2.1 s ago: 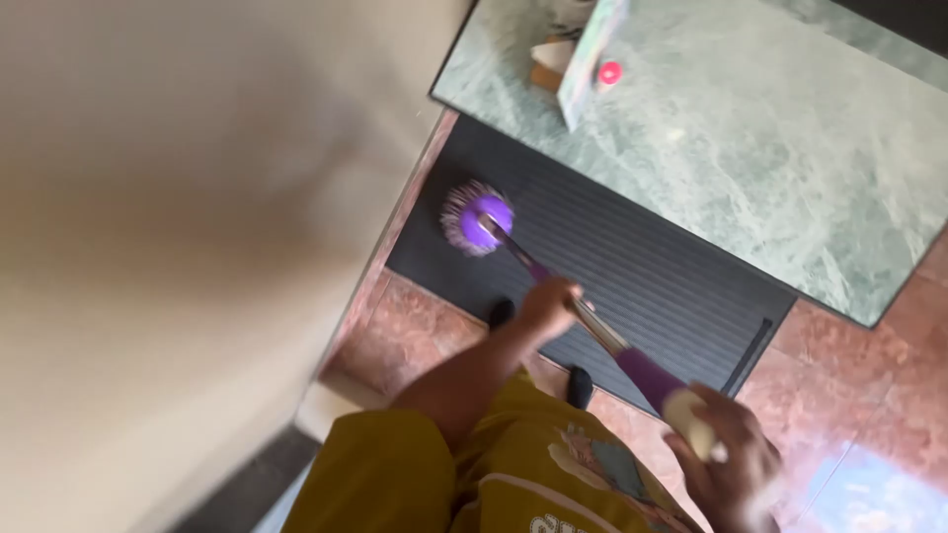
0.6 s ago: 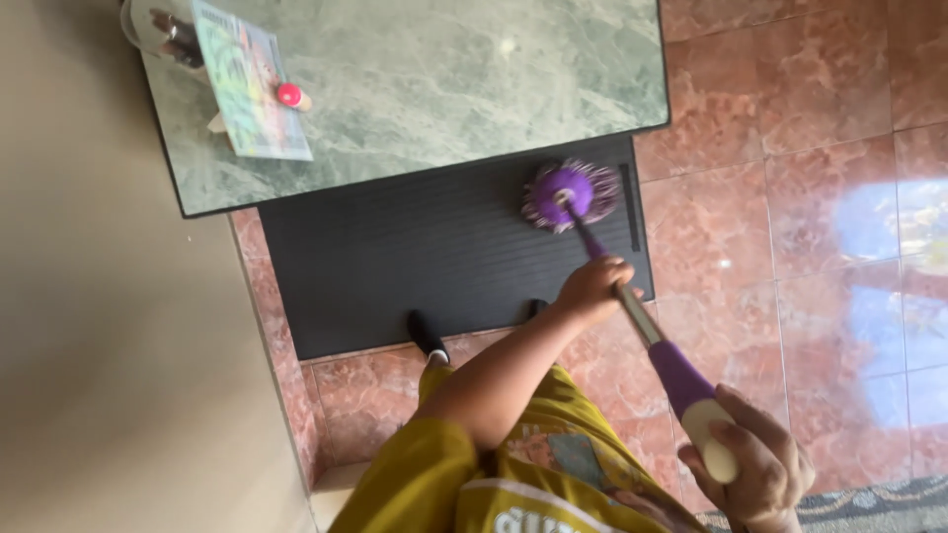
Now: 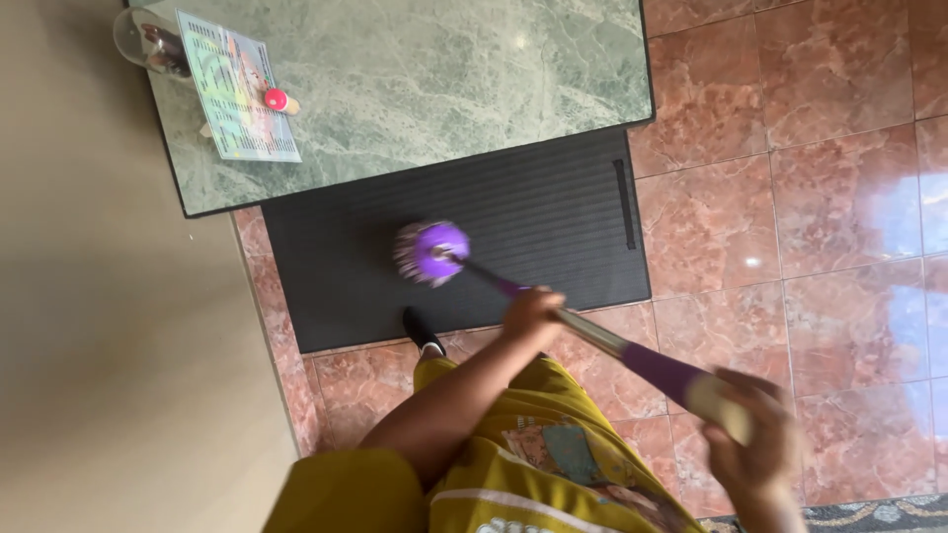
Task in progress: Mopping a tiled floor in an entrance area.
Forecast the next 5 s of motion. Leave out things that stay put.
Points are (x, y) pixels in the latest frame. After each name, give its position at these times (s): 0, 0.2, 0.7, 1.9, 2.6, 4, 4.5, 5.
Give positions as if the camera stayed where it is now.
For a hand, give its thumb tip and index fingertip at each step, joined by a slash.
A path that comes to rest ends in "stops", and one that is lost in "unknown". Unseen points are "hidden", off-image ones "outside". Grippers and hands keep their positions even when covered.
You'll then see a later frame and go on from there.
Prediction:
purple spin mop: (508, 287) (610, 289) (526, 314) (541, 442) (764, 452) (359, 479) (477, 451) (378, 472)
left hand: (573, 308)/(556, 321) (655, 331)/(652, 336) (576, 338)/(576, 346) (586, 416)/(586, 418) (806, 440)/(800, 445) (423, 417)/(421, 407) (498, 442)/(492, 430) (434, 437)/(428, 423)
right hand: (704, 419)/(734, 380) (758, 484)/(793, 459) (695, 466)/(716, 428) outside outside outside unknown

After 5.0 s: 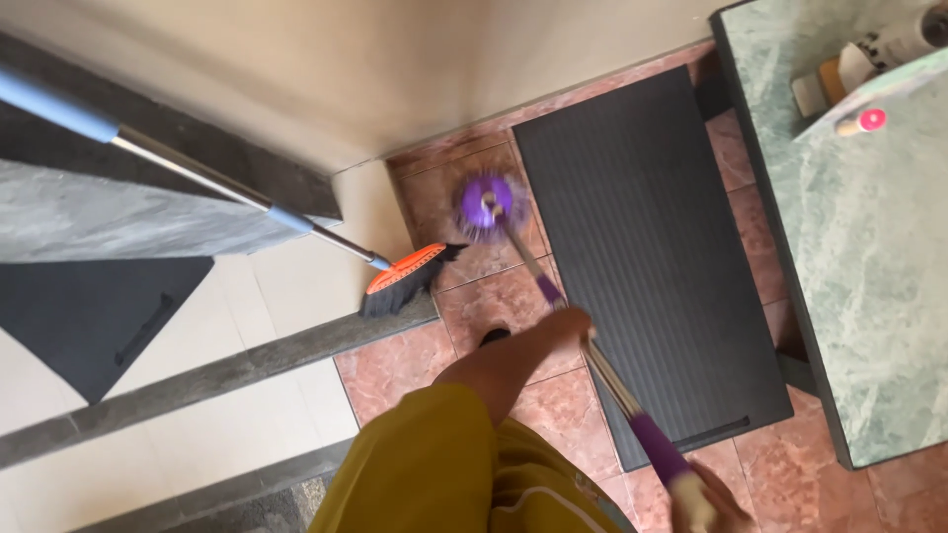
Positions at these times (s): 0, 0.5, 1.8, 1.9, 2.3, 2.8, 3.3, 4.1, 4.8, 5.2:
purple spin mop: (550, 290) (503, 271) (555, 454) (569, 468) (563, 499) outside (487, 517) outside outside outside
left hand: (584, 339)/(592, 328) (544, 315)/(546, 306) (601, 473)/(599, 465) (615, 489)/(613, 480) (609, 518)/(609, 509) outside outside outside outside outside
right hand: (658, 503)/(685, 497) (643, 435)/(662, 423) outside outside outside outside outside outside outside outside

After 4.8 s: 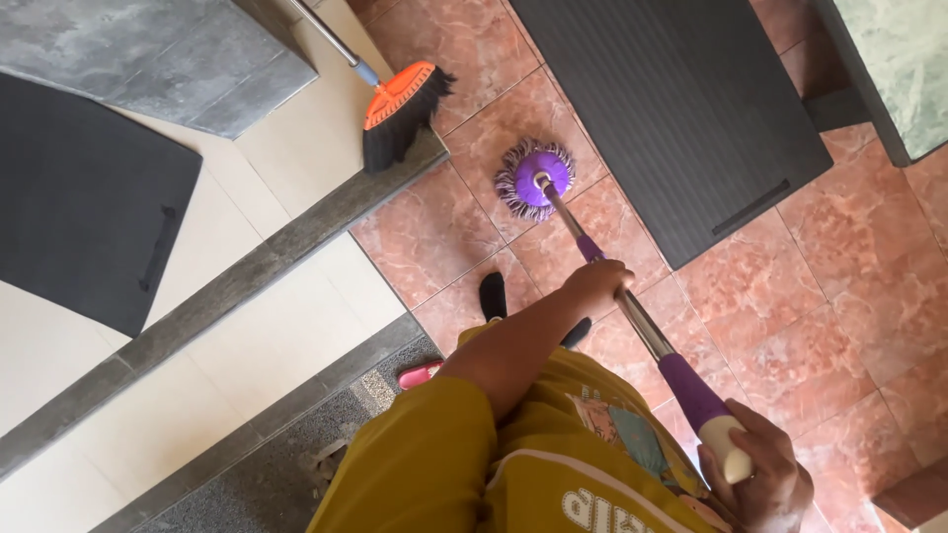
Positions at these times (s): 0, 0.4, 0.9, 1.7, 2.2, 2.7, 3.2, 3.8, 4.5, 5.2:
purple spin mop: (590, 249) (496, 317) (606, 359) (581, 467) (640, 421) (610, 408) (616, 481) (821, 477) outside (819, 508)
left hand: (618, 295)/(629, 288) (532, 343)/(528, 336) (615, 371)/(622, 361) (592, 458)/(583, 446) (644, 427)/(646, 417) (612, 407)/(613, 389) (622, 460)/(613, 456) (778, 469)/(788, 457) (705, 523)/(698, 516) (794, 505)/(801, 502)
right hand: (697, 444)/(741, 432) (652, 441)/(671, 413) outside outside outside outside outside outside outside outside

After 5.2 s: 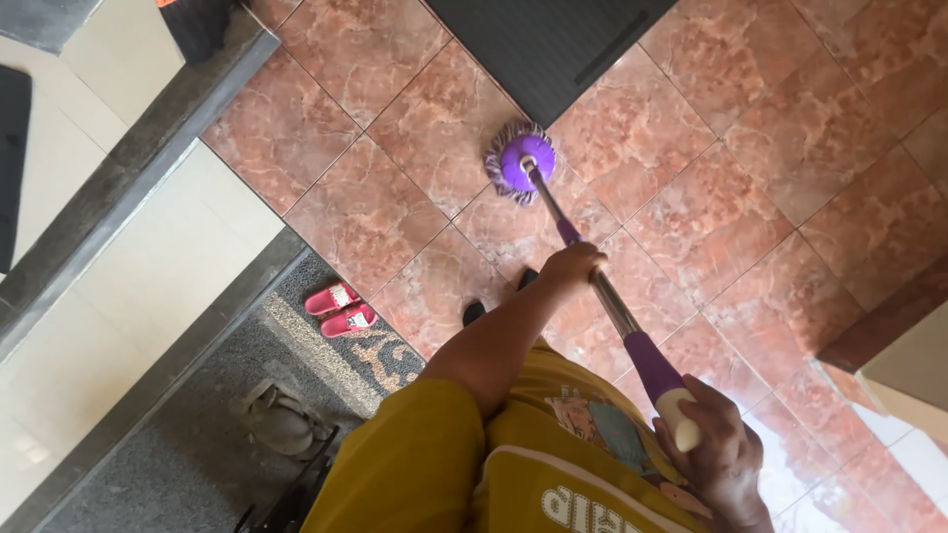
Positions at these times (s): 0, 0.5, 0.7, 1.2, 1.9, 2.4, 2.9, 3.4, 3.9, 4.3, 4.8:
purple spin mop: (569, 234) (414, 341) (408, 355) (507, 293) (550, 314) (809, 150) outside outside outside outside outside
left hand: (594, 273)/(601, 269) (472, 354)/(464, 349) (470, 369)/(459, 360) (537, 316)/(539, 312) (521, 314)/(513, 307) (732, 178)/(716, 176) outside outside outside outside outside
right hand: (653, 418)/(692, 402) (544, 423)/(554, 389) (565, 414)/(574, 389) (579, 475)/(599, 458) (670, 332)/(674, 302) outside outside outside outside outside outside

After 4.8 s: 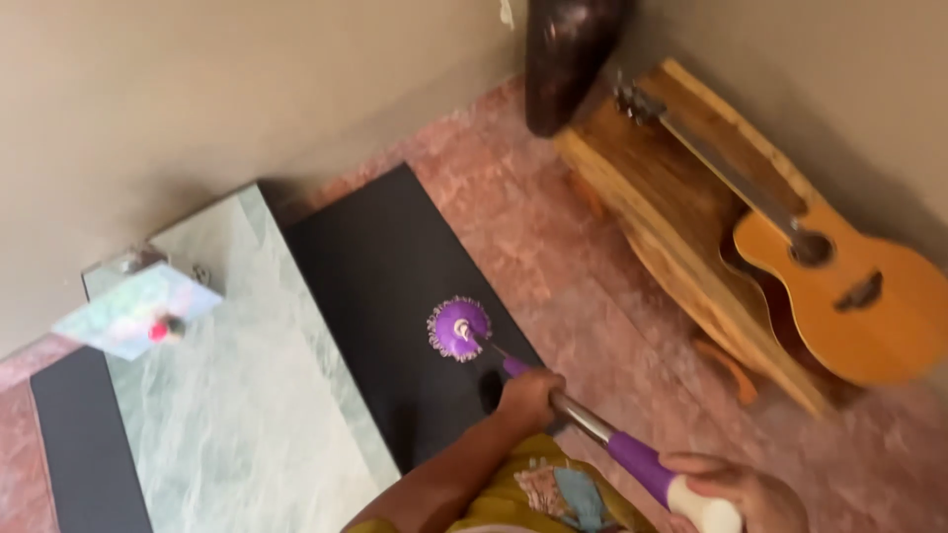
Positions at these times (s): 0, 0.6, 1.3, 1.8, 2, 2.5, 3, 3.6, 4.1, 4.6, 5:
purple spin mop: (514, 367) (492, 189) (487, 28) (498, 7) (473, 19) outside (495, 11) outside outside (489, 9) (534, 44)
left hand: (559, 386)/(559, 382) (528, 230)/(531, 224) (514, 93)/(512, 91) (518, 72)/(520, 68) (494, 76)/(492, 74) (509, 61)/(512, 61) (510, 82)/(507, 78) (546, 60)/(548, 58) (549, 51)/(552, 46) (495, 73)/(498, 72) (540, 104)/(542, 101)
right hand: (682, 499)/(687, 475) (614, 198)/(622, 170) (547, 3)/outside outside outside outside outside outside (524, 8)/(540, 0) outside (544, 65)/(564, 64)

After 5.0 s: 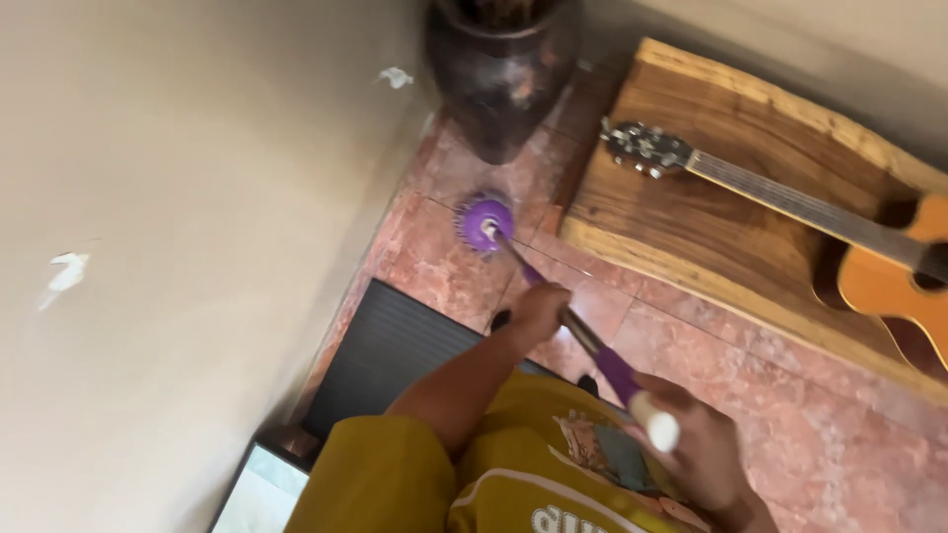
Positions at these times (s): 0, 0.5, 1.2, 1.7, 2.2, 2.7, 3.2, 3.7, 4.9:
purple spin mop: (533, 277) (659, 362) (735, 392) (636, 389) (596, 407) (542, 424) (504, 358) (498, 412) (350, 459)
left hand: (564, 313)/(565, 311) (675, 396)/(681, 385) (747, 430)/(761, 416) (655, 394)/(656, 392) (646, 421)/(646, 411) (583, 418)/(585, 412) (567, 362)/(563, 350) (563, 408)/(557, 401) (422, 428)/(418, 420)
right hand: (624, 429)/(640, 394) (732, 529)/(761, 504) outside outside/(793, 513) outside/(788, 499) outside/(672, 509) (651, 487)/(662, 462) outside/(628, 507) outside

